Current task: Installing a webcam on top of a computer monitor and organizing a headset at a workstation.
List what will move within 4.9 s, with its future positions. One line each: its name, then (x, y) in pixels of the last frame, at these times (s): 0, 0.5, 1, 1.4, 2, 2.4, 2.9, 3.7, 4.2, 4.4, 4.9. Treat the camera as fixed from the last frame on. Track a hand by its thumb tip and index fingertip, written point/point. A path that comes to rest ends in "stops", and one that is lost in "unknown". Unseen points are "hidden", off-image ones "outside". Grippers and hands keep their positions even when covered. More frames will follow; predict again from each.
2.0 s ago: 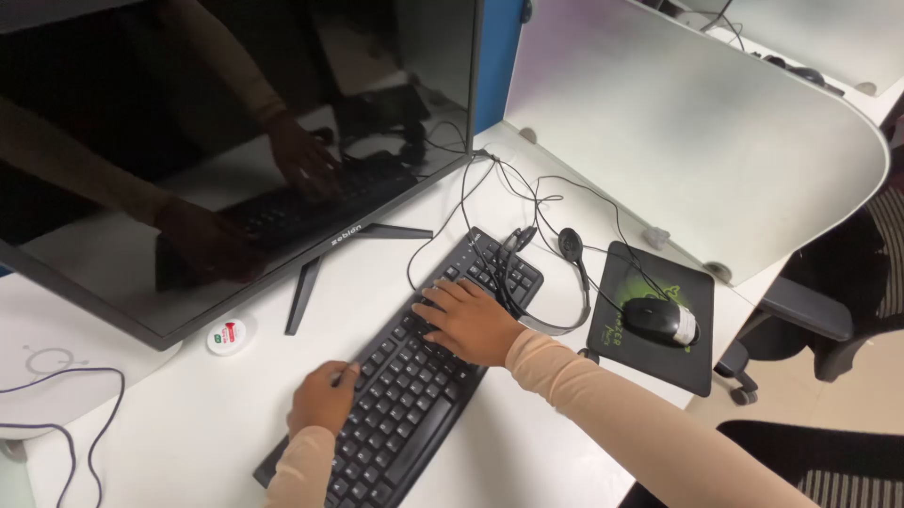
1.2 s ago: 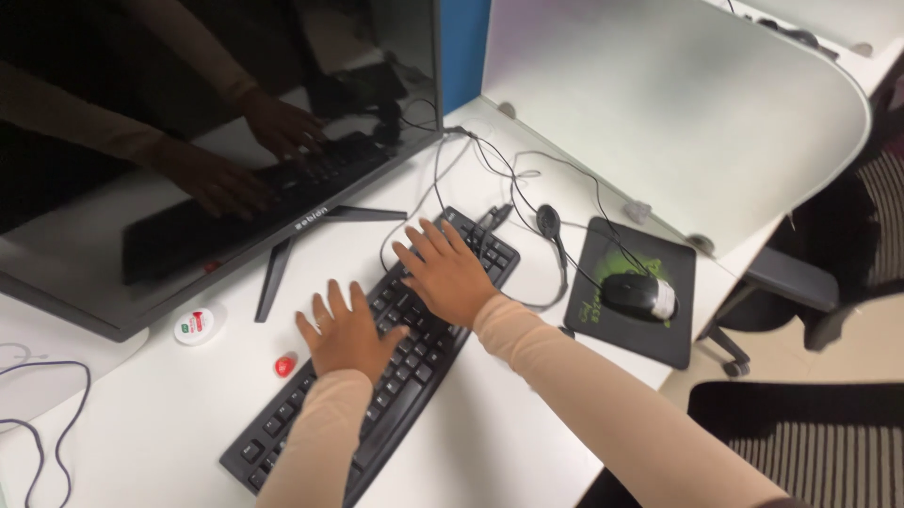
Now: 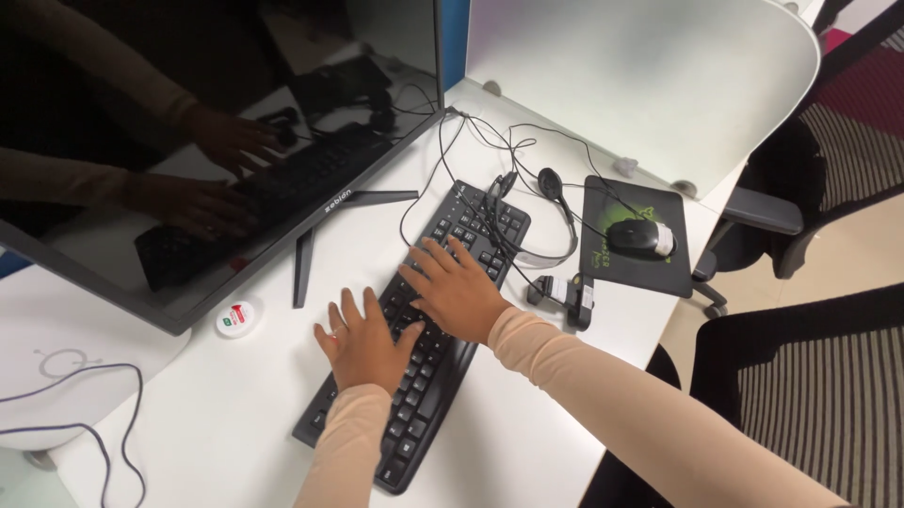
left hand: (415, 327)/(364, 291) (386, 331)/(339, 296) (423, 326)/(388, 289) (415, 305)/(394, 269) (423, 312)/(401, 275) (407, 292)/(378, 263) (418, 297)/(386, 266) (417, 295)/(387, 262) (402, 296)/(376, 262) (398, 298)/(370, 266) (394, 298)/(366, 262)
right hand: (416, 305)/(404, 265) (399, 307)/(384, 267) (418, 290)/(408, 254) (410, 297)/(397, 259) (432, 300)/(422, 255) (461, 299)/(454, 253) (435, 279)/(428, 237) (469, 303)/(462, 258) (415, 300)/(405, 257) (413, 297)/(403, 253) (397, 299)/(383, 254)

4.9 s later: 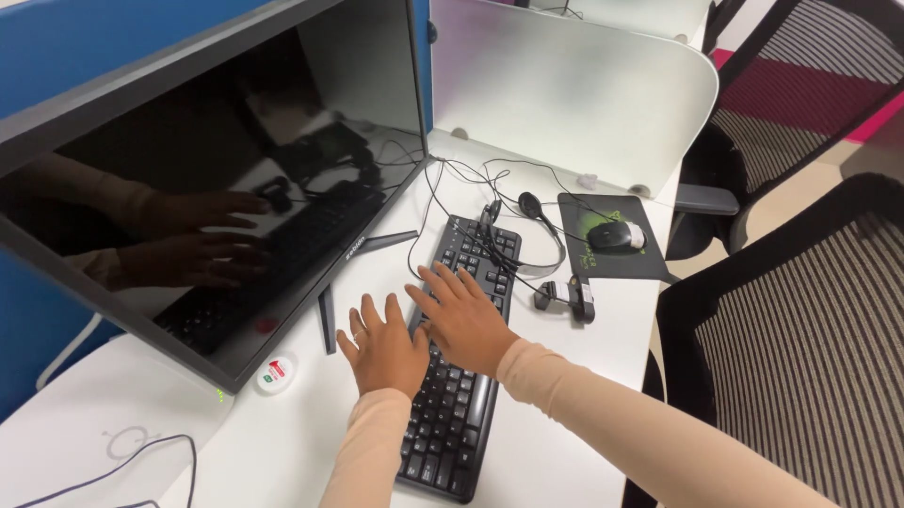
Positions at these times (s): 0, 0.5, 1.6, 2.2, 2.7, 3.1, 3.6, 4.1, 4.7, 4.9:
black wired headset: (523, 236) (523, 236) (523, 236) (523, 236) (523, 236) (523, 236) (523, 236) (523, 236) (476, 257) (480, 235)
left hand: (420, 328)/(386, 297) (416, 330)/(386, 306) (419, 328)/(391, 300) (427, 342)/(392, 309) (433, 371)/(398, 337) (425, 371)/(388, 340) (426, 349)/(382, 329) (446, 335)/(411, 319) (445, 327)/(406, 322) (439, 322)/(408, 320)
right hand: (428, 329)/(408, 285) (441, 336)/(421, 291) (486, 347)/(481, 295) (494, 355)/(487, 299) (500, 369)/(489, 317) (479, 372)/(460, 329) (445, 325)/(421, 306) (437, 301)/(418, 295) (477, 281)/(462, 284) (482, 272)/(469, 275)

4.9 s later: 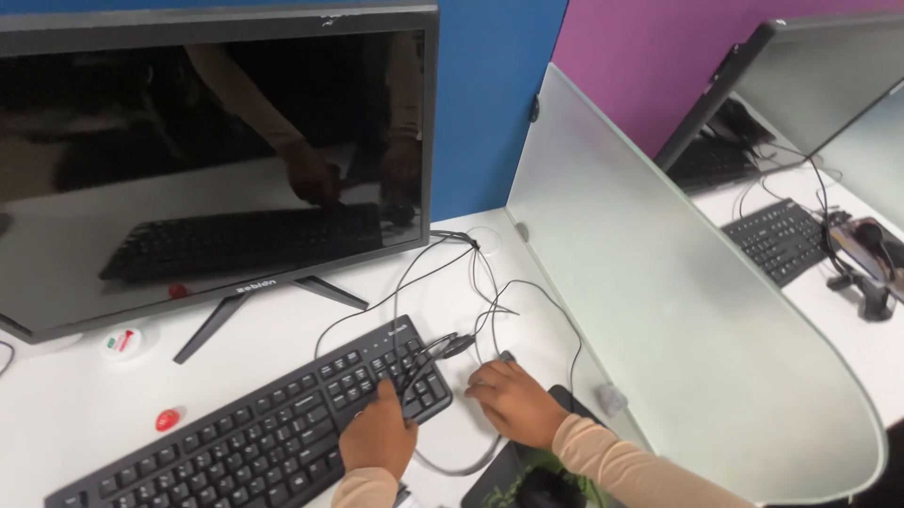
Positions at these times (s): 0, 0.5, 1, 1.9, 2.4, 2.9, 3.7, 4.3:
black wired headset: (455, 402) (482, 402) (435, 454) (579, 358) (548, 354) (548, 347) (587, 383) (704, 331)
left hand: (410, 420)/(385, 392) (403, 384)/(383, 382) (386, 336)/(378, 345) (421, 307)/(416, 318) (414, 317)/(411, 342) (458, 345)/(450, 325) (418, 305)/(421, 328) (495, 316)/(462, 298)
right hand: (487, 407)/(470, 399) (499, 415)/(478, 403) (495, 434)/(485, 419) (545, 315)/(535, 281) (527, 307)/(515, 274) (484, 346)/(508, 292) (481, 308)/(483, 318) (530, 307)/(531, 285)

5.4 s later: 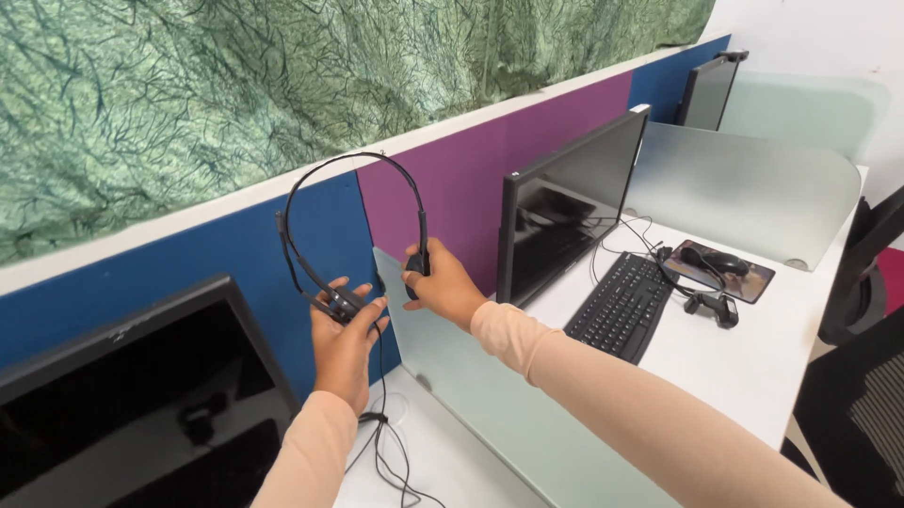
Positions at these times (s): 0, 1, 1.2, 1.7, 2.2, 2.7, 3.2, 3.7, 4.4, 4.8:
black wired headset: (355, 236) (362, 196) (364, 196) (366, 218) (379, 271) (386, 296) (373, 291) stops
left hand: (379, 302)/(345, 279) (375, 261)/(354, 242) (376, 260)/(355, 241) (372, 279)/(351, 260) (385, 326)/(365, 309) (397, 362)/(376, 347) (395, 339)/(343, 341) (364, 357)/(321, 344) outside outside
right hand: (404, 276)/(407, 256) (411, 236)/(417, 216) (414, 237)/(423, 212) (408, 259)/(415, 236) (419, 306)/(420, 293) (431, 293)/(424, 292) (429, 265)/(421, 236) (382, 335)/(354, 307) outside outside

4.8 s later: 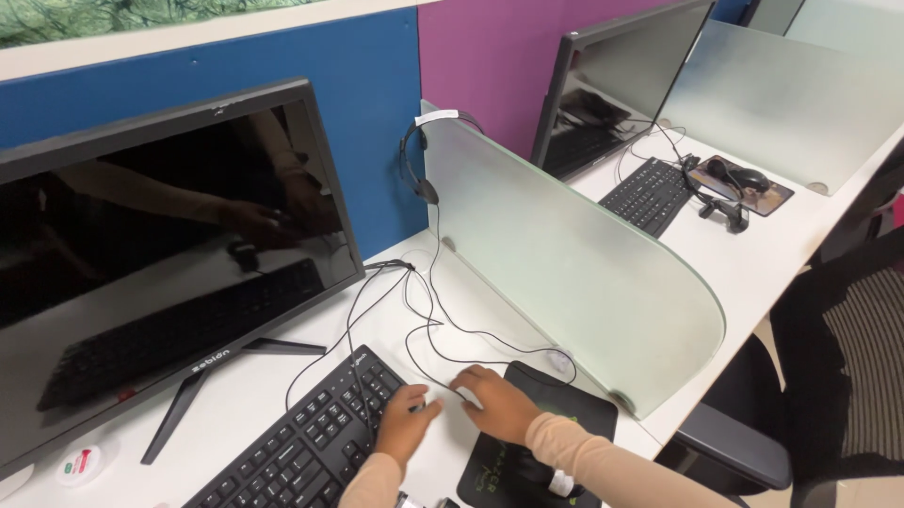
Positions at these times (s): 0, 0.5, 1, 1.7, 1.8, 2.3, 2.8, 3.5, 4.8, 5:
black webcam with white labels: (424, 502) hidden hidden (412, 475) (409, 474) (380, 407) (348, 365) (341, 274) (418, 156) (388, 120)
left hand: (438, 402)/(426, 389) (482, 420)/(467, 405) (400, 413)/(379, 394) (386, 440)/(378, 408) (381, 440)/(370, 411) (343, 397)/(339, 387) (314, 351)/(338, 370) (346, 311)/(354, 309) (406, 138)/(411, 142) (369, 100)/(383, 109)
right hand: (466, 408)/(453, 387) (507, 430)/(497, 415) (454, 476)/(440, 458) (419, 480)/(405, 461) (419, 488)/(398, 462) (368, 396)/(361, 374) (334, 356)/(330, 330) (349, 304)/(339, 248) (403, 209)/(444, 121) (391, 214)/(420, 158)

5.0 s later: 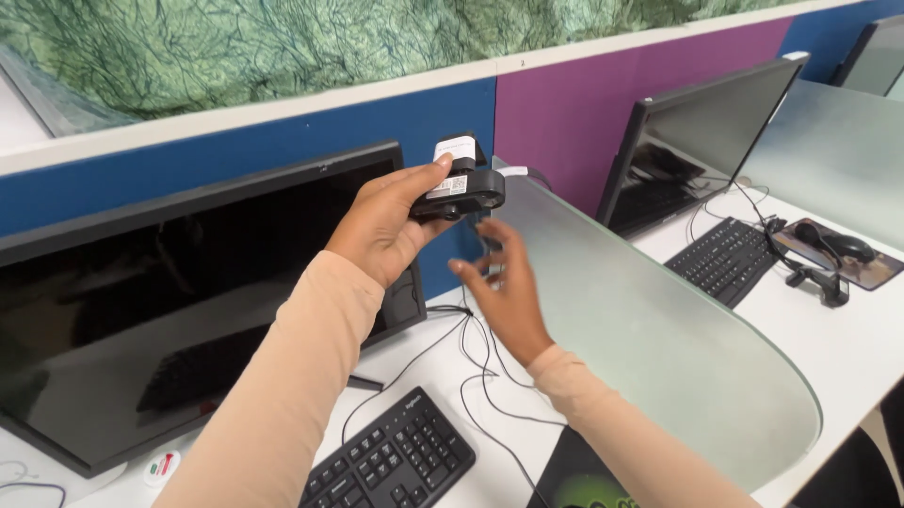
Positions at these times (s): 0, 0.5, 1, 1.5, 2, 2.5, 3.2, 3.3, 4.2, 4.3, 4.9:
black webcam with white labels: (459, 182) (384, 124) (355, 117) (330, 141) (318, 174) (332, 165) (329, 161) (331, 162) (342, 175) stops
left hand: (442, 161)/(455, 167) (366, 105)/(379, 105) (335, 101)/(341, 98) (315, 125)/(316, 125) (313, 162)/(316, 150) (329, 139)/(327, 135) (349, 136)/(342, 146) (351, 135)/(343, 146) (336, 137)/(341, 154) (335, 136)/(340, 155) (332, 127)/(339, 160)
right hand: (452, 266)/(486, 212) (443, 165)/(436, 149) (422, 138)/(412, 128) (414, 137)/(404, 132) (316, 205)/(297, 144) (343, 207)/(317, 168) (357, 198)/(323, 166) (361, 200)/(324, 168) (358, 193)/(330, 162) stops

